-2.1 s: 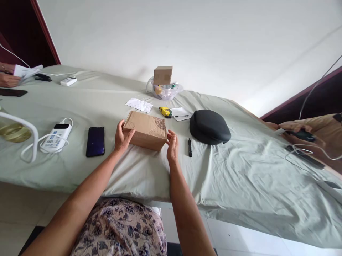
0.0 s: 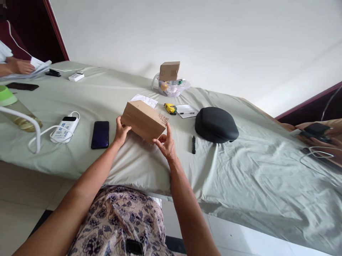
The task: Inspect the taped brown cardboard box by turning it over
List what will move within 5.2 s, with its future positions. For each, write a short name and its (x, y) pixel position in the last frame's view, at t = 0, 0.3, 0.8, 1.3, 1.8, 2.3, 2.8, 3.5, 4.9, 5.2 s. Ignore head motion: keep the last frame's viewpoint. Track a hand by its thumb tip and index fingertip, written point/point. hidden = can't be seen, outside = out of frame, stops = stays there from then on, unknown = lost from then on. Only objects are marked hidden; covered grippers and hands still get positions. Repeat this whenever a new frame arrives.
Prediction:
taped brown cardboard box: (144, 121) (143, 120) (147, 118) (147, 118) (147, 119) (145, 120) (150, 120) (146, 119) (154, 120) (153, 121)
left hand: (130, 126)/(124, 118) (135, 125)/(122, 114) (144, 131)/(131, 114) unknown
right hand: (153, 138)/(166, 124) (153, 137)/(159, 132) (145, 141)/(149, 135) (160, 132)/(161, 129) (162, 132)/(162, 131) (164, 132)/(162, 127) (162, 134)/(165, 125) (147, 142)/(153, 127) (140, 141)/(147, 136) (152, 136)/(160, 134)

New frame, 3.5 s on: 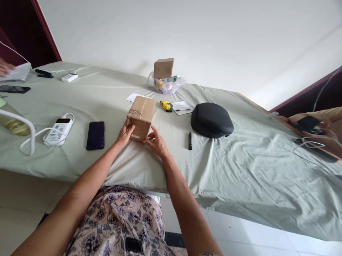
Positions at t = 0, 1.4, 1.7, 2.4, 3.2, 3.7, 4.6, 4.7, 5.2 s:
taped brown cardboard box: (141, 118) (149, 118) (148, 119) (149, 125) (144, 119) (155, 119) (150, 120) (149, 120) (139, 123)
left hand: (135, 124)/(135, 117) (143, 136)/(129, 113) unknown
right hand: (144, 141)/(149, 126) (136, 140)/(143, 135) (148, 135)/(156, 132) (175, 129)/(170, 132) (154, 136)/(158, 135) (165, 131)/(176, 125) (153, 130)/(169, 128) (156, 130)/(168, 128) (150, 135)/(157, 126)

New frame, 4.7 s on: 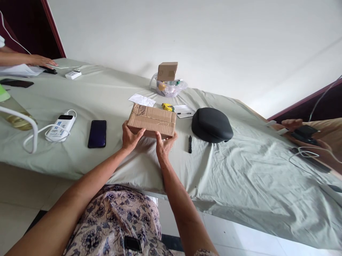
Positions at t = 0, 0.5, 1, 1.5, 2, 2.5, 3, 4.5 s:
taped brown cardboard box: (152, 121) (142, 124) (143, 120) (147, 121) (147, 122) (145, 120) (145, 117) (150, 122)
left hand: (144, 129)/(129, 121) (131, 120)/(121, 108) (147, 135)/(141, 118) (152, 140)/(143, 121) (150, 138)/(143, 120) (144, 133)/(137, 117) (138, 126)/(132, 115) (136, 125)/(132, 116)
right hand: (158, 132)/(169, 130) (152, 136)/(159, 128) (148, 139)/(153, 129) (149, 139)/(148, 131) (161, 134)/(160, 127) (163, 132)/(163, 127) (163, 131)/(161, 129) (159, 133)/(166, 123)

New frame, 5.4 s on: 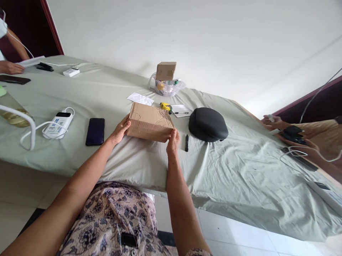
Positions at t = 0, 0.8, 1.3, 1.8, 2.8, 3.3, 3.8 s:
left hand: (129, 122)/(134, 114) (123, 116)/(128, 117) (133, 124)/(133, 113) (139, 127)/(134, 117) (130, 123)/(127, 120) (126, 127)/(126, 127) (126, 129)/(125, 129)
right hand: (175, 129)/(167, 129) (164, 130)/(163, 122) (172, 128)/(171, 123) (159, 130)/(176, 122) (168, 128)/(167, 124) (160, 136)/(161, 135) (157, 137)/(160, 137)

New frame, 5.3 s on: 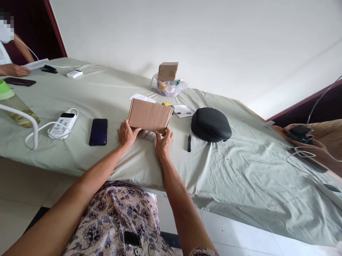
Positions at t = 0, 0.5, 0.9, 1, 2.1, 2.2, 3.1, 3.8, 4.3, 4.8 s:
left hand: (138, 128)/(128, 120) (130, 124)/(129, 119) (131, 128)/(130, 120) (131, 128)/(130, 120) (140, 131)/(130, 121) (142, 132)/(130, 121) (139, 127)/(128, 118) (148, 138)/(147, 125) (148, 136)/(147, 125) (139, 127)/(138, 118)
right hand: (157, 131)/(163, 128) (168, 130)/(170, 127) (166, 131)/(166, 129) (164, 132)/(165, 130) (151, 133)/(169, 127) (150, 133)/(170, 127) (145, 135)/(147, 139) (146, 134)/(150, 131) (160, 130)/(162, 128) (165, 129)/(162, 127)

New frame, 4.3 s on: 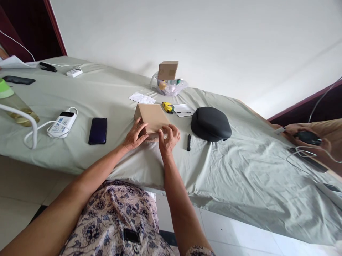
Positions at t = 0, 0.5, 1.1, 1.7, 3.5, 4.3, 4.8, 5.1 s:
taped brown cardboard box: (152, 120) (150, 119) (145, 114) (152, 120) stops
left hand: (147, 135)/(147, 124) (139, 126)/(138, 117) (129, 118)/(129, 111) (129, 118)/(131, 116) (129, 118)/(129, 114) (143, 125)/(141, 123) (142, 128)/(144, 121) (147, 131)/(147, 124)
right hand: (160, 129)/(162, 127) (165, 128)/(162, 126) (160, 129)/(159, 123) (169, 128)/(174, 122) (168, 128)/(173, 126) (165, 129)/(165, 131) (146, 136)/(141, 132) (154, 132)/(151, 130)

